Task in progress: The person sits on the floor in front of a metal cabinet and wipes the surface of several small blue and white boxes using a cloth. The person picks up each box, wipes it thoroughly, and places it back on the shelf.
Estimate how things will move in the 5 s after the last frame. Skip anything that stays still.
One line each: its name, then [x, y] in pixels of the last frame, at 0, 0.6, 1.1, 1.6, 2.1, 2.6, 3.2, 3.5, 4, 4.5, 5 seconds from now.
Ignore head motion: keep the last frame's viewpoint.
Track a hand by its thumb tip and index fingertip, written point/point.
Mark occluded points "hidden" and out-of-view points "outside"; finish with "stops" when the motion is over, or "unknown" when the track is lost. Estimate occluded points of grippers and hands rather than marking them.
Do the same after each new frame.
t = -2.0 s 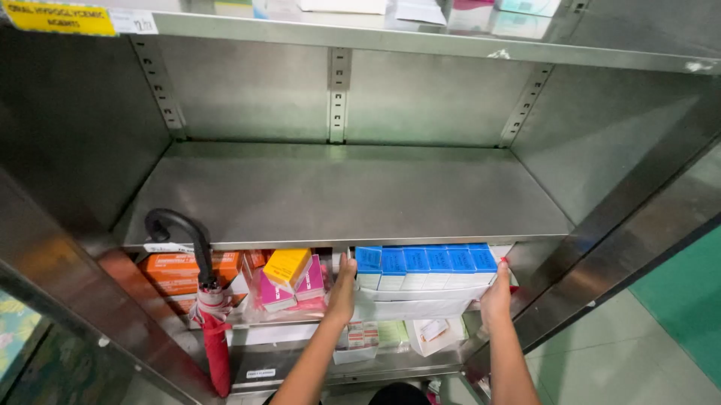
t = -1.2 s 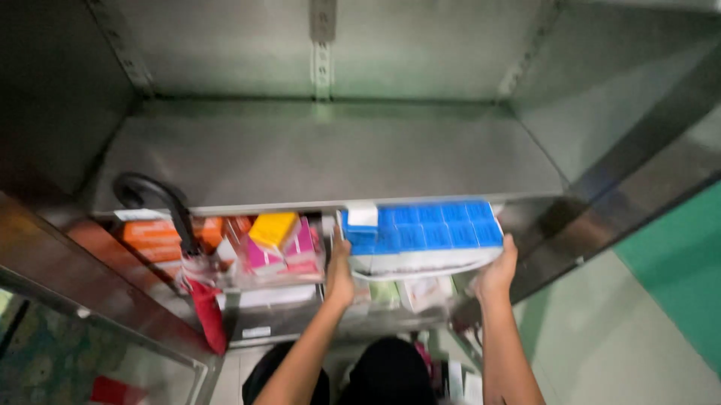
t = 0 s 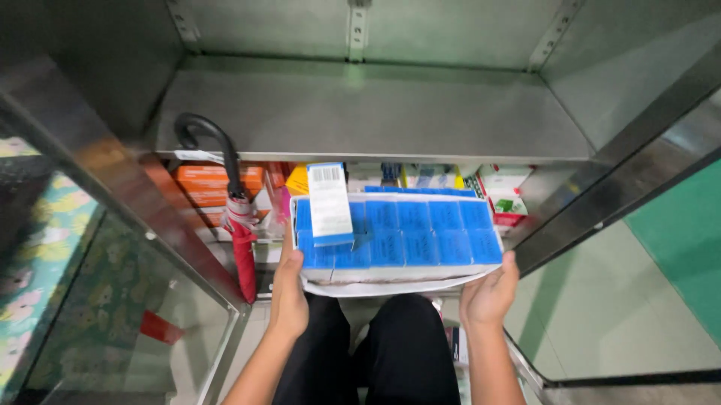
white cardboard tray of blue and white boxes: [397, 242] [442, 143] [449, 121] [450, 106] [453, 107] [453, 107] [453, 107] [453, 107] [458, 107] [488, 143] [495, 218]
small blue and white box: [330, 207] [392, 86] [417, 71] [414, 61] [414, 61] [414, 61] [414, 61] [414, 61] [424, 61] [460, 100] [472, 190]
blue and white cloth: hidden hidden hidden hidden hidden [370, 185] [294, 116] [301, 110] stops
left hand: [297, 256]/[296, 217] [347, 130]/[332, 119] [369, 89]/[352, 97] [355, 89]/[345, 96] [353, 106]/[345, 100] [323, 124]/[323, 105] [299, 133]/[290, 100] [353, 109]/[343, 82] [373, 74]/[364, 72] [396, 107]/[387, 94] [408, 189]/[401, 170]
right hand: [511, 256]/[483, 236] [570, 148]/[543, 131] [562, 115]/[533, 105] [513, 167]/[508, 169] [410, 181]/[417, 178] [377, 188]/[373, 176] [379, 154]/[382, 127] [555, 116]/[567, 101] [568, 96]/[538, 89] [606, 138]/[585, 132] [608, 215]/[592, 211]

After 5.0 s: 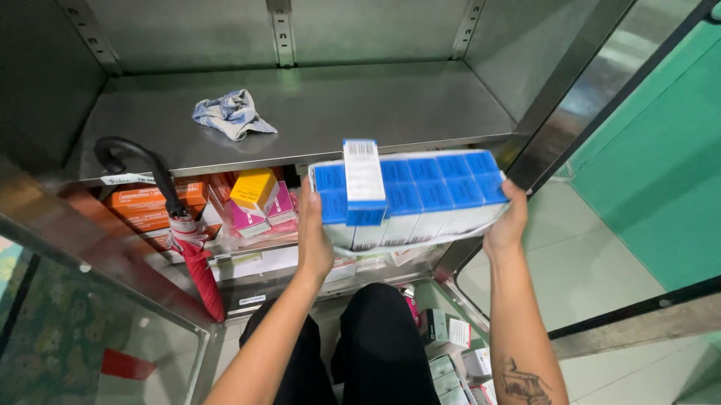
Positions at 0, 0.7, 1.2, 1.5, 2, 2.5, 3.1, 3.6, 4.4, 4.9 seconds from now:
white cardboard tray of blue and white boxes: [408, 200] [380, 213] [379, 199] [380, 196] [374, 193] [369, 187] stops
small blue and white box: [365, 182] [344, 203] [342, 191] [343, 189] [340, 190] [333, 180] stops
red folded umbrella with black hooked handle: [182, 227] [182, 227] [182, 227] [182, 227] [182, 227] [182, 227] [156, 261] outside outside outside
left hand: [316, 187]/[315, 167] [304, 214]/[304, 191] [302, 201]/[300, 183] [302, 197]/[299, 178] [294, 189]/[291, 178] [273, 211]/[252, 192] [171, 266]/[145, 254] outside outside outside
right hand: [510, 181]/[498, 179] [457, 196]/[451, 198] [460, 186]/[451, 184] [463, 184]/[451, 180] [449, 171]/[442, 168] [447, 176]/[446, 166] [438, 270]/[439, 258] [359, 253]/[355, 237] [370, 278]/[365, 265] [371, 280]/[364, 266]

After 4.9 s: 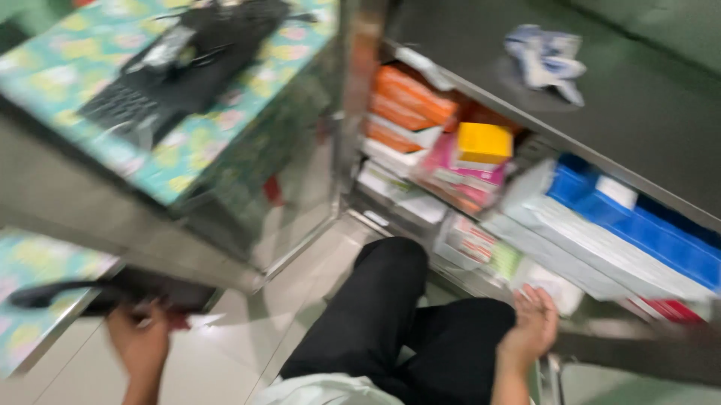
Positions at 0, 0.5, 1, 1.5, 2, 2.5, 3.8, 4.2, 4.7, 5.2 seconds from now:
small blue and white box: [606, 200] [606, 200] [606, 200] [606, 200] [606, 200] [606, 200] [414, 276] [419, 274] [415, 284] [420, 285]
blue and white cloth: [546, 61] [546, 61] [556, 56] [491, 258] [483, 313] [511, 302] [407, 308] [416, 298] [429, 291] [435, 295]
red folded umbrella with black hooked handle: [137, 306] hidden hidden hidden hidden hidden hidden [202, 329] stops
right hand: [536, 306]/[539, 288] [552, 297]/[557, 280] [546, 280]/[539, 272] [533, 324]/[556, 279] [494, 319]/[477, 310] [529, 316]/[522, 297] [415, 337]/[415, 293] [418, 323]/[424, 288] [430, 314]/[440, 288] [433, 318]/[446, 291]

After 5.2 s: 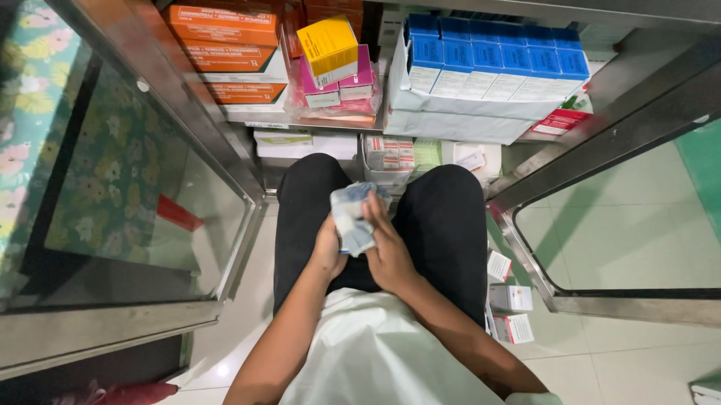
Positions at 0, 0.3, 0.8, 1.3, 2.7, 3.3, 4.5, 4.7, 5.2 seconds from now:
small blue and white box: [350, 222] [345, 212] [351, 214] [348, 218] [350, 214] [349, 206] [352, 211] [351, 215] [344, 210]
blue and white cloth: [356, 218] [343, 235] [354, 226] [352, 213] [359, 225] [356, 228] [356, 231] [360, 226] [354, 236]
right hand: [364, 238]/[360, 207] [356, 257]/[342, 228] [360, 245]/[352, 213] [362, 236]/[355, 206] [360, 251]/[353, 224] [362, 249]/[350, 223] [359, 253]/[350, 224] [361, 251]/[356, 221] [355, 261]/[344, 233]

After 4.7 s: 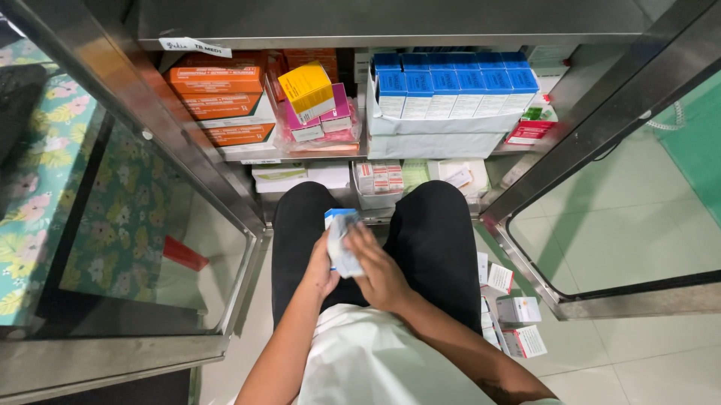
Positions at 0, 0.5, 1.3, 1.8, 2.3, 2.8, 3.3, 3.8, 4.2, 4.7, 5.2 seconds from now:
left hand: [334, 224]/[345, 230] [321, 224]/[341, 227] [320, 224]/[335, 224] [330, 222]/[340, 226] [319, 220]/[343, 221] [316, 222]/[344, 223] [323, 219]/[339, 221] [324, 220]/[339, 222] [325, 222]/[341, 226] [328, 225]/[344, 223] [320, 223]/[341, 221]
right hand: [351, 268]/[343, 239] [345, 278]/[333, 252] [349, 267]/[336, 239] [353, 262]/[347, 228] [353, 265]/[347, 245] [343, 275]/[329, 249] [351, 261]/[341, 233] [357, 255]/[349, 227] [354, 264]/[344, 233] [350, 272]/[333, 245] [357, 257]/[346, 229]

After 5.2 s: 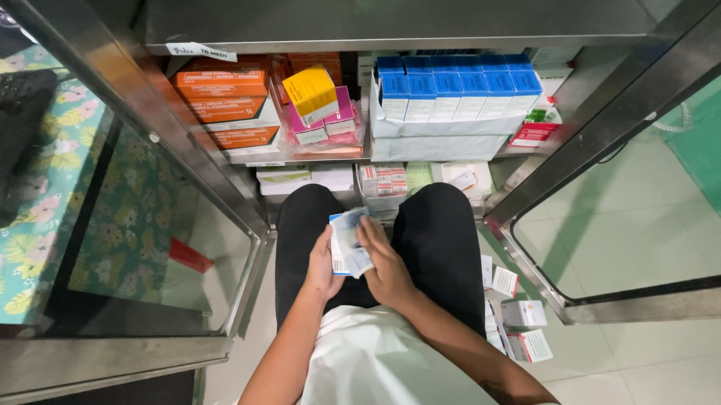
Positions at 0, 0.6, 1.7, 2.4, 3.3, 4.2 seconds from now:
small blue and white box: [344, 244] [344, 236] [346, 244] [341, 243] [347, 240] [365, 265]
blue and white cloth: [354, 242] [349, 255] [359, 245] [356, 241] [353, 248] [382, 236]
left hand: [326, 226]/[347, 225] [324, 224]/[348, 228] [330, 225]/[348, 228] [335, 228]/[346, 231] [337, 233]/[350, 230] [367, 246]/[371, 248]
right hand: [362, 260]/[351, 232] [353, 277]/[341, 245] [363, 265]/[352, 236] [361, 259]/[354, 229] [355, 268]/[344, 241] [389, 245]/[380, 240]

